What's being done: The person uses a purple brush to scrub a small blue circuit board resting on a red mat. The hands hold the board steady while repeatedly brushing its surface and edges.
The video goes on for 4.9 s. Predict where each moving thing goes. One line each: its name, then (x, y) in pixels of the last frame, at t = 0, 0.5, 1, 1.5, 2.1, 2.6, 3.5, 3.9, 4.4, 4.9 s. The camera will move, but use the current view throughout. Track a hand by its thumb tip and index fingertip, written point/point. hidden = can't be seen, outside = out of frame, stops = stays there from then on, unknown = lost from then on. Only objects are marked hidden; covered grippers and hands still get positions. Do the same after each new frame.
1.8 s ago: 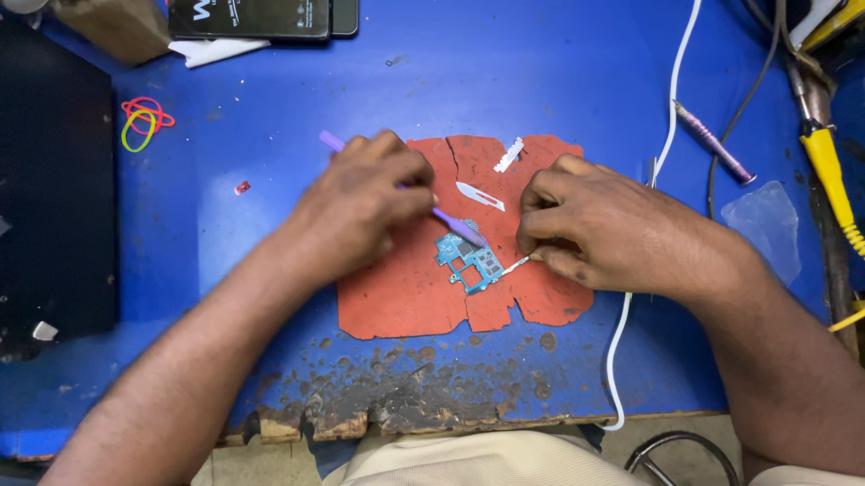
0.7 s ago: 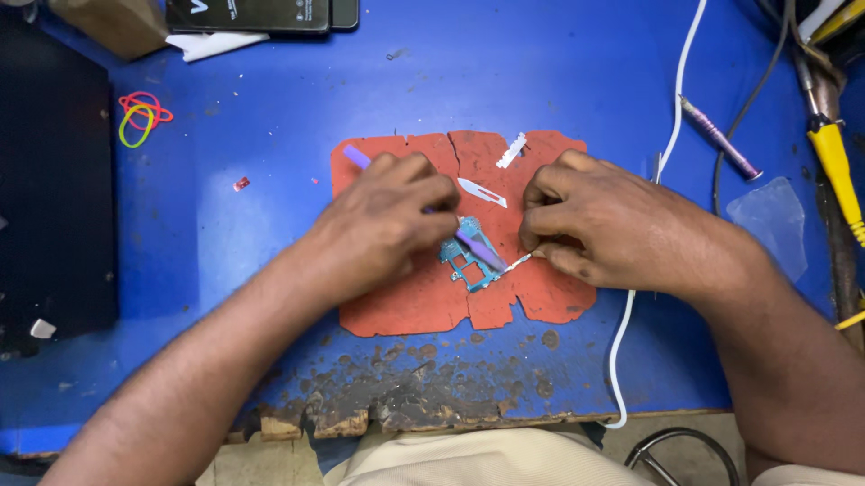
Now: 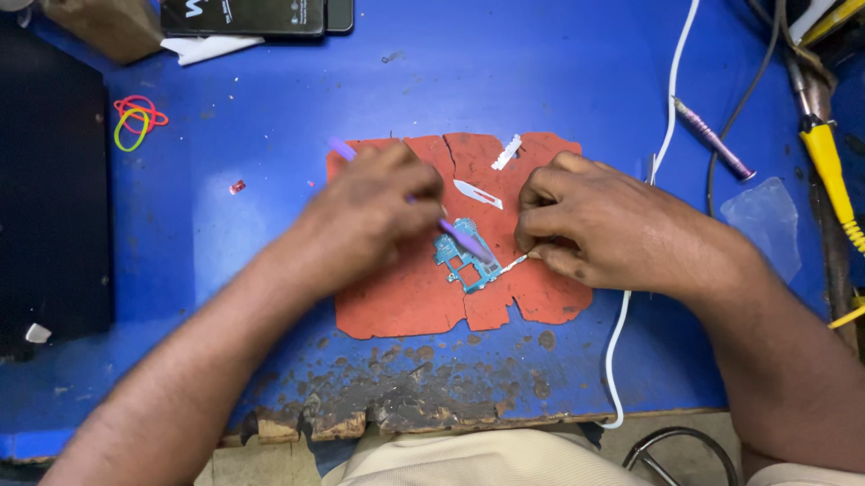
purple toothbrush: (447, 227) (439, 217) (431, 209) (454, 238) (455, 236) (432, 213) (427, 210) (447, 234) (422, 205) (452, 236)
left hand: (411, 227)/(432, 216) (405, 220)/(427, 215) (394, 218)/(427, 213) (395, 238)/(422, 224) (405, 234)/(430, 221) (391, 216)/(421, 212) (384, 214)/(411, 211) (389, 232)/(424, 217) (384, 216)/(419, 209) (394, 240)/(432, 219)

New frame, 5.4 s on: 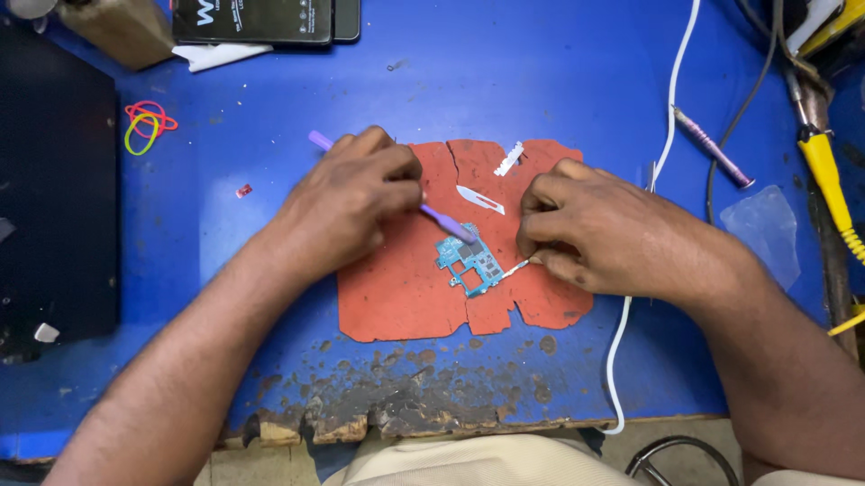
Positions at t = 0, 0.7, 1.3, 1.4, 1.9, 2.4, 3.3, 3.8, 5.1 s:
purple toothbrush: (428, 211) (436, 214) (440, 224) (441, 223) (459, 249) (431, 217) (457, 245) (431, 216) (435, 222)
left hand: (390, 215)/(420, 212) (394, 224)/(426, 216) (402, 228)/(424, 224) (408, 229)/(429, 223) (413, 241)/(436, 233) (393, 222)/(424, 217) (410, 241)/(435, 228) (391, 221)/(426, 214) (403, 231)/(425, 226)

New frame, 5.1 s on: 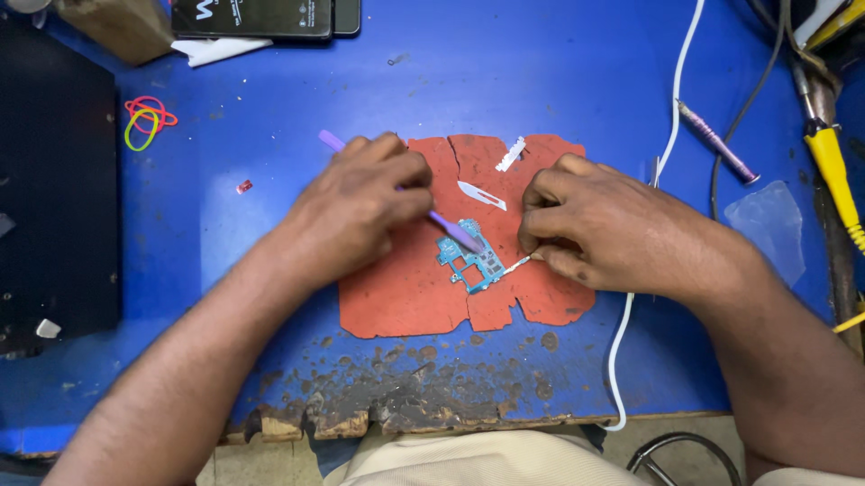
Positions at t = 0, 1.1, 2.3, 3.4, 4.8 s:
purple toothbrush: (437, 217) (462, 243) (442, 219) (456, 235) (460, 246)
left hand: (404, 226)/(426, 221) (423, 240)/(441, 232) (407, 232)/(436, 220) (421, 234)/(450, 221) (409, 241)/(436, 229)

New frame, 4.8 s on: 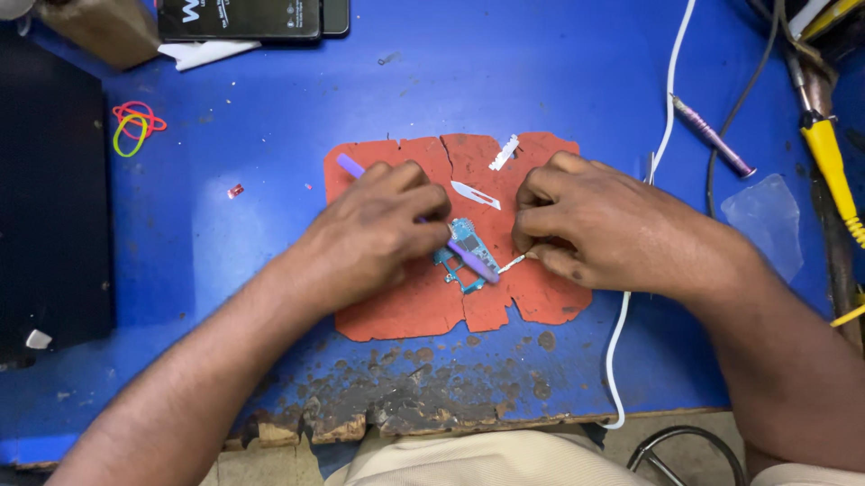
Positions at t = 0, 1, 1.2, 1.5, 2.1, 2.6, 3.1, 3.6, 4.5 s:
purple toothbrush: (454, 247) (458, 246) (451, 235) (441, 223) (437, 216) (446, 232) (454, 235) (424, 204) (430, 212)
left hand: (402, 242)/(429, 230) (416, 242)/(432, 239) (409, 237)/(435, 229) (412, 231)/(428, 227) (413, 229)/(427, 225) (413, 236)/(434, 230) (414, 233)/(433, 227) (386, 216)/(417, 211) (401, 219)/(419, 215)
right hand: (546, 257)/(530, 245) (546, 258)/(530, 244) (545, 258)/(527, 243) (542, 257)/(529, 245) (547, 257)/(532, 245) (552, 248)/(536, 235) (561, 200)/(541, 186) (556, 210)/(541, 192) (558, 273)/(543, 215)

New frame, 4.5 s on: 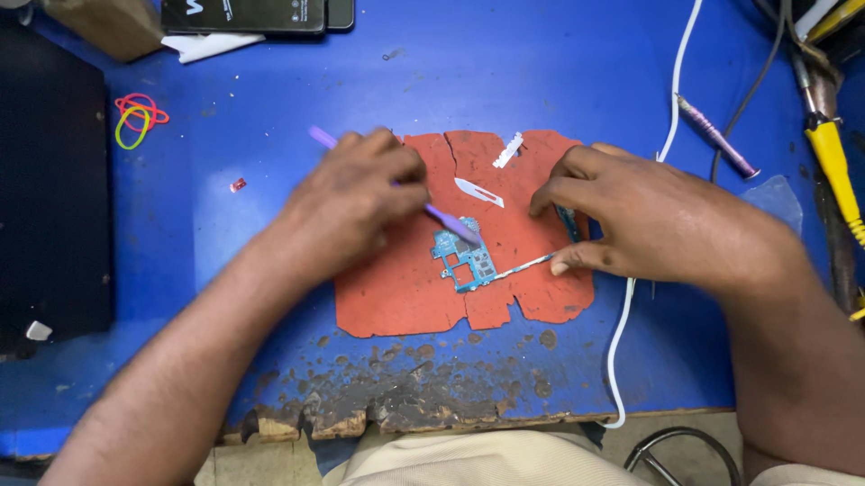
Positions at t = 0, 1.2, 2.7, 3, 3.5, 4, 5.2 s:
purple toothbrush: (432, 211) (442, 218) (451, 238) (452, 236) (424, 209) (450, 234) (444, 227)
left hand: (404, 217)/(422, 213) (398, 224)/(425, 211) (402, 226)/(422, 218) (404, 236)/(428, 221) (394, 220)/(416, 211) (407, 233)/(430, 223) (418, 228)/(430, 220)
right hand: (560, 273)/(546, 214) (555, 273)/(550, 228) stops

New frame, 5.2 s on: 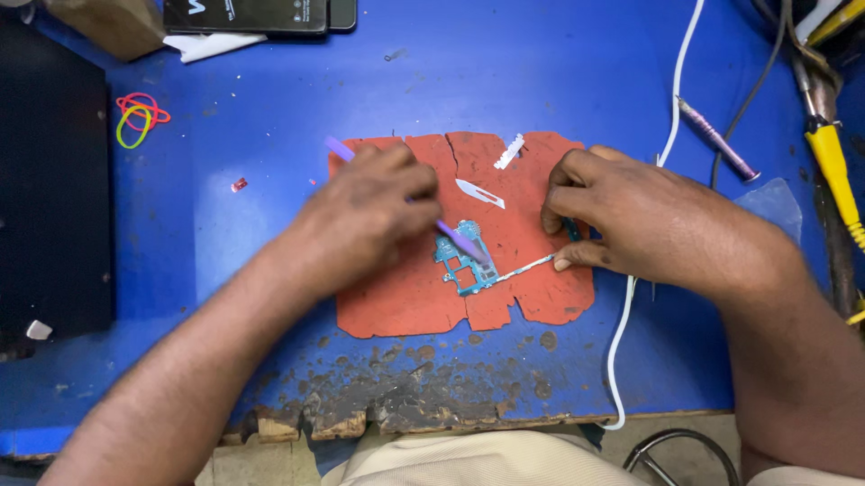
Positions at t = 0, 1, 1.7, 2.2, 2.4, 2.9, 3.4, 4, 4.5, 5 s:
purple toothbrush: (445, 228) (445, 230) (434, 217) (460, 249) (439, 224) (462, 253) (434, 219) (445, 234) (449, 230) (438, 221)
left hand: (419, 229)/(431, 221) (419, 229)/(426, 223) (413, 222)/(425, 217) (421, 239)/(427, 233) (411, 232)/(425, 226) (424, 244)/(431, 240) (403, 225)/(425, 220) (419, 225)/(436, 219) (420, 228)/(430, 224) (417, 224)/(427, 220)

